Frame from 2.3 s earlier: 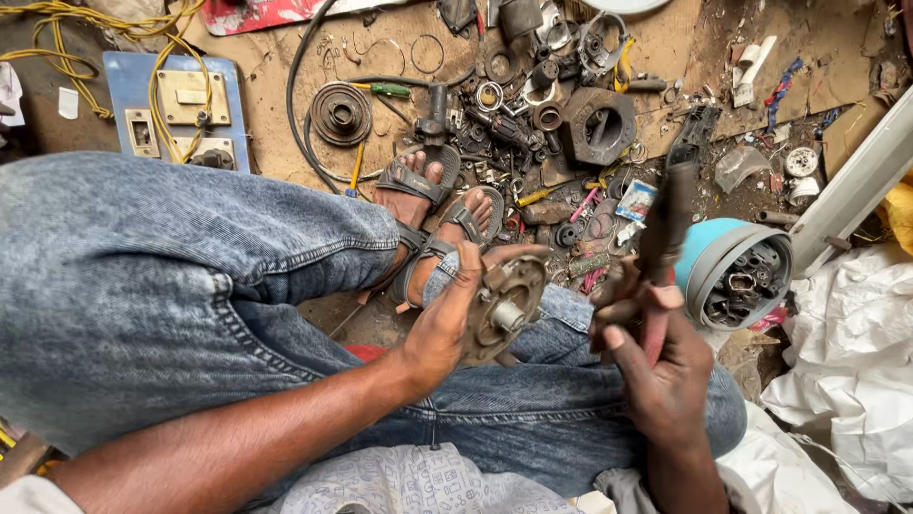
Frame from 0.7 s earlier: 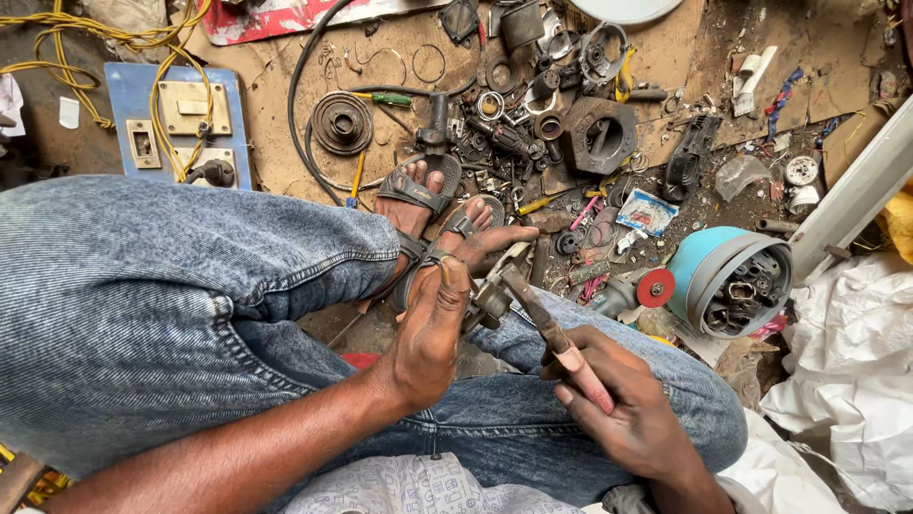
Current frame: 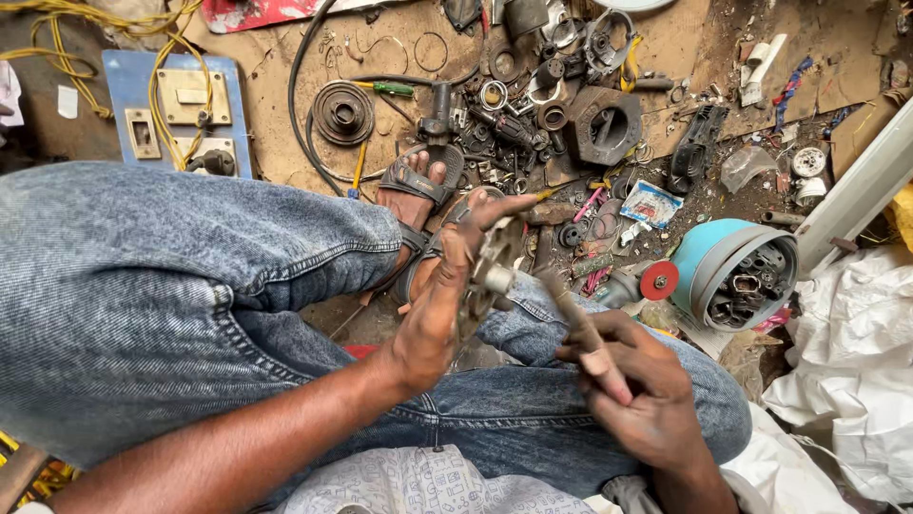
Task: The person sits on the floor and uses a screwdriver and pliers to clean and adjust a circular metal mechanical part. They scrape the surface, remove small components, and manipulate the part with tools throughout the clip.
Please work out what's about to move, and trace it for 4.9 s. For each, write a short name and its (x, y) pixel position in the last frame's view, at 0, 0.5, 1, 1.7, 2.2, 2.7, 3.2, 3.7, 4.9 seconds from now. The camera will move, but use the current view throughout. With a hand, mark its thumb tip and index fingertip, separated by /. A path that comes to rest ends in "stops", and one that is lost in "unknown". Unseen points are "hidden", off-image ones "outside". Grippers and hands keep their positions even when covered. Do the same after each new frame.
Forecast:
round metal disc with hub: (489, 274) (477, 268) (472, 262) (451, 249) (446, 248) (485, 288) (472, 275) (483, 300) (501, 304)
pliers with pink-red handles: (589, 344) (543, 351) (543, 366) (552, 358) (585, 342) (557, 313) (521, 323) (650, 241) (652, 265)
left hand: (445, 233)/(525, 203) (442, 230)/(499, 206) (508, 268)/(495, 224) (491, 239)/(472, 202) (433, 199)/(443, 178) (471, 257)/(489, 237) (429, 226)/(473, 206) (427, 224)/(515, 229) (460, 228)/(532, 228)
right hand: (579, 382)/(567, 353) (568, 406)/(537, 361) (559, 412)/(532, 372) (573, 414)/(548, 374) (580, 386)/(560, 348) (474, 352)/(499, 330) (462, 366)/(479, 349) (565, 285)/(611, 259) (580, 317)/(584, 305)

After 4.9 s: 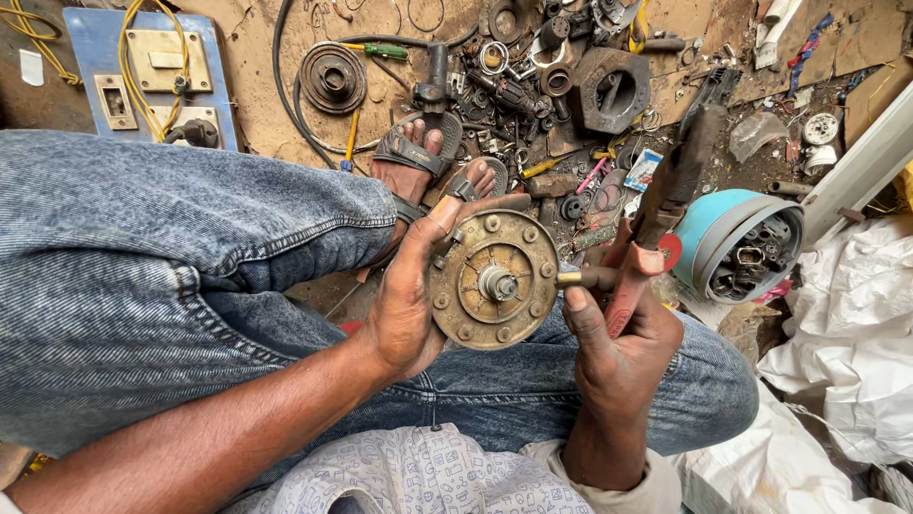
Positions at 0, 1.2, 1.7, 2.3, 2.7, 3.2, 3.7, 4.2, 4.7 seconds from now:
round metal disc with hub: (492, 280) (484, 280) (543, 250) (480, 237) (488, 265) (499, 276) (463, 244) (477, 250) (486, 266)
pliers with pink-red handles: (652, 236) (808, 288) (887, 273) (571, 302) (566, 312) (562, 322) (588, 304) (593, 316) (596, 321)
left hand: (446, 198)/(524, 199) (477, 240)/(495, 243) (502, 204)/(556, 173) (460, 251)/(520, 171) (484, 311)/(529, 197) (533, 341)/(540, 238) (433, 215)/(482, 162) (463, 272)/(512, 198) (502, 287)/(533, 214)
right hand: (576, 292)/(580, 279) (770, 292)/(779, 304) (804, 303)/(838, 260) (588, 367)/(566, 298) (591, 390)/(562, 308) (593, 390)/(563, 344) (616, 370)/(590, 305) (629, 381)/(601, 314) (615, 372)/(641, 320)

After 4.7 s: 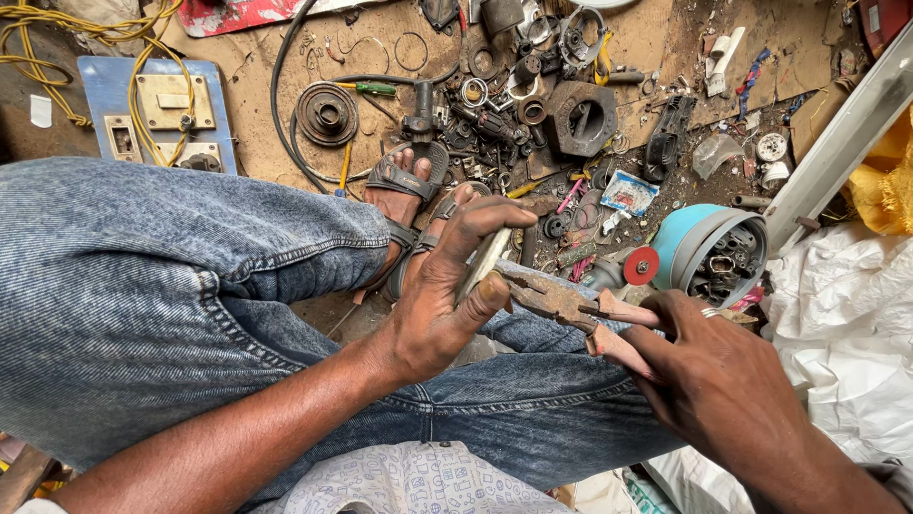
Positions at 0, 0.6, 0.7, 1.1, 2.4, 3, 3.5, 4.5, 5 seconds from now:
round metal disc with hub: (485, 266) (479, 260) (486, 268) (494, 272) (500, 259) (517, 285) (517, 299) (511, 315) (506, 315)
pliers with pink-red handles: (589, 318) (649, 334) (657, 338) (660, 346) (786, 293) (750, 272) (613, 259) (591, 259) (563, 267)
left hand: (501, 282)/(525, 217) (429, 215)/(493, 184) (430, 212)/(487, 190) (437, 215)/(485, 201) (499, 265)/(492, 224) (482, 265)/(495, 244) (492, 263)/(514, 261) (490, 271)/(506, 270) (485, 269)/(494, 251)
right hand: (611, 365)/(631, 315) (675, 388)/(660, 354) (685, 392)/(667, 357) (681, 393)/(674, 361) (762, 306)/(777, 311) (709, 326)/(731, 273) (584, 311)/(556, 309) (574, 318)/(548, 318) (557, 320)/(537, 323)

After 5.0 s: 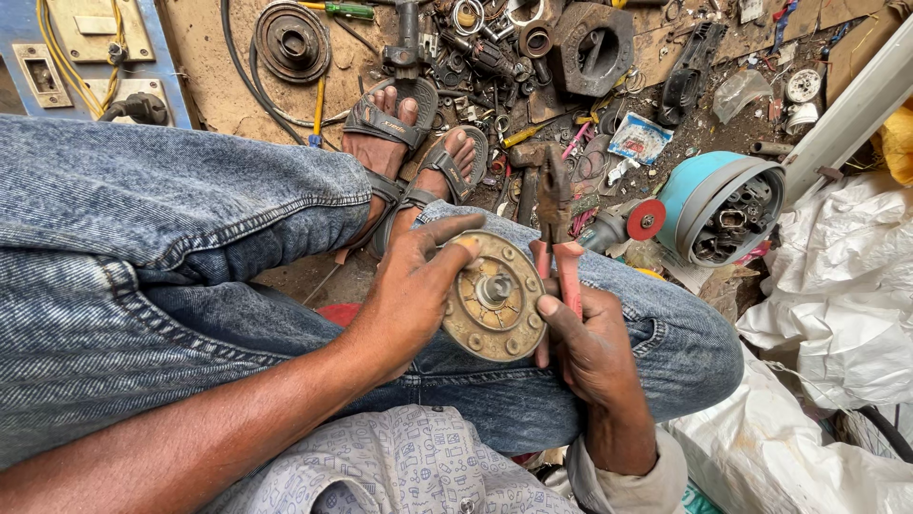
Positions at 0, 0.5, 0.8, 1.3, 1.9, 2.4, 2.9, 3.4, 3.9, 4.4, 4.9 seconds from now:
round metal disc with hub: (494, 297) (495, 297) (495, 296) (490, 290) (463, 245) (433, 206) (435, 212) (443, 233) (466, 228) (483, 195) (440, 204)
pliers with pink-red handles: (556, 243) (529, 254) (529, 253) (551, 253) (554, 285) (499, 295) (493, 298) (495, 304) (511, 317) (554, 262) (713, 156)
left hand: (472, 248)/(482, 225) (491, 240)/(505, 240) (494, 242)/(512, 238) (479, 242)/(527, 216) (427, 208)/(491, 150) (417, 245)/(455, 134) (430, 252)/(446, 136) (486, 283)/(450, 148) (503, 283)/(456, 136) (455, 182)/(444, 152) (369, 145)/(428, 109)
right hand: (548, 301)/(526, 301) (522, 308)/(506, 317) (524, 309)/(504, 314) (524, 304)/(521, 281) (534, 315)/(538, 258) (497, 335)/(473, 259) (490, 348)/(469, 276) (489, 341)/(479, 286) (489, 351)/(481, 282) (535, 341)/(504, 261) (681, 205)/(693, 163)

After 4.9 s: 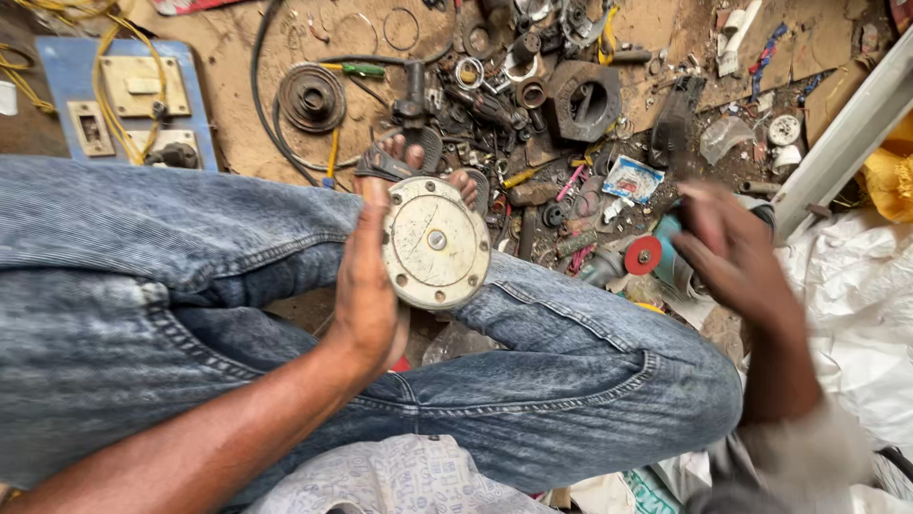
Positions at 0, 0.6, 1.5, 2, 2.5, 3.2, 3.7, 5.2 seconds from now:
round metal disc with hub: (435, 243) (453, 248) (456, 265) (460, 287) (453, 291) (451, 287) (442, 281) (443, 280)
pliers with pink-red handles: (692, 193) (507, 193) (470, 185) stops
yellow-handled screwdriver: (526, 174) (565, 208) (666, 297) (507, 329) (500, 328) (499, 328) (483, 318) (482, 315)
left hand: (369, 193)/(424, 158) (370, 181)/(437, 152) (417, 204)/(484, 184) (418, 231)/(491, 217) (441, 262)/(502, 224) (443, 265)/(499, 220) (430, 257)/(482, 215) (428, 268)/(484, 208)
right hand: (668, 237)/(679, 198) (523, 182)/(524, 159) (687, 330)/(675, 288) (533, 360)/(523, 322) (521, 364)/(508, 319) (522, 355)/(505, 313) (499, 349)/(490, 311) (496, 339)/(494, 306)

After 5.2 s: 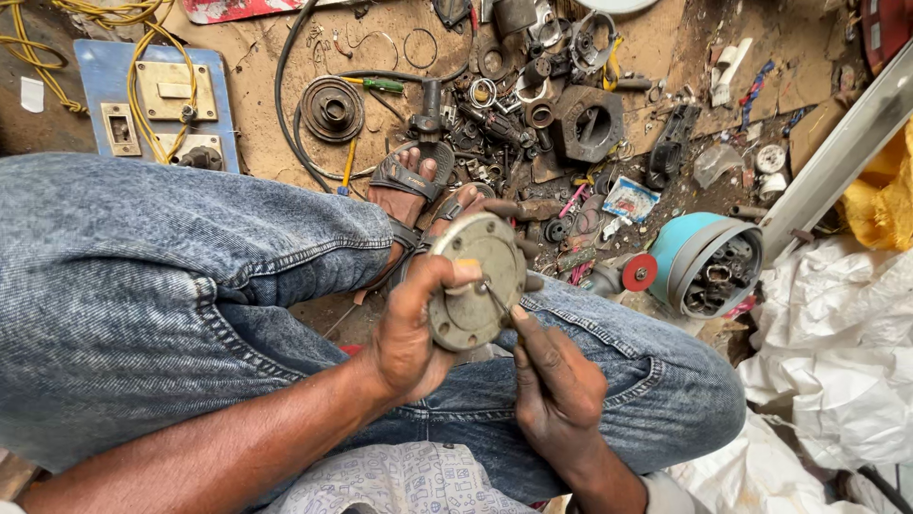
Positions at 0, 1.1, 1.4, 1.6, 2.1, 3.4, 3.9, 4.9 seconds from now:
yellow-handled screwdriver: (511, 317) (504, 315) (501, 315) (506, 320) (493, 317) (492, 324) (503, 316) (547, 308)
left hand: (466, 268)/(515, 214) (467, 271)/(512, 212) (464, 274)/(506, 210) (474, 283)/(515, 212) (457, 263)/(514, 238) (471, 291)/(487, 195) (469, 289)/(509, 194) (470, 259)/(503, 199)
right hand: (519, 343)/(522, 310) (512, 348)/(515, 315) (506, 340)/(511, 305) (510, 340)/(513, 311) (491, 340)/(506, 313) (484, 334)/(496, 322) (505, 335)/(513, 312) (518, 313)/(536, 275)

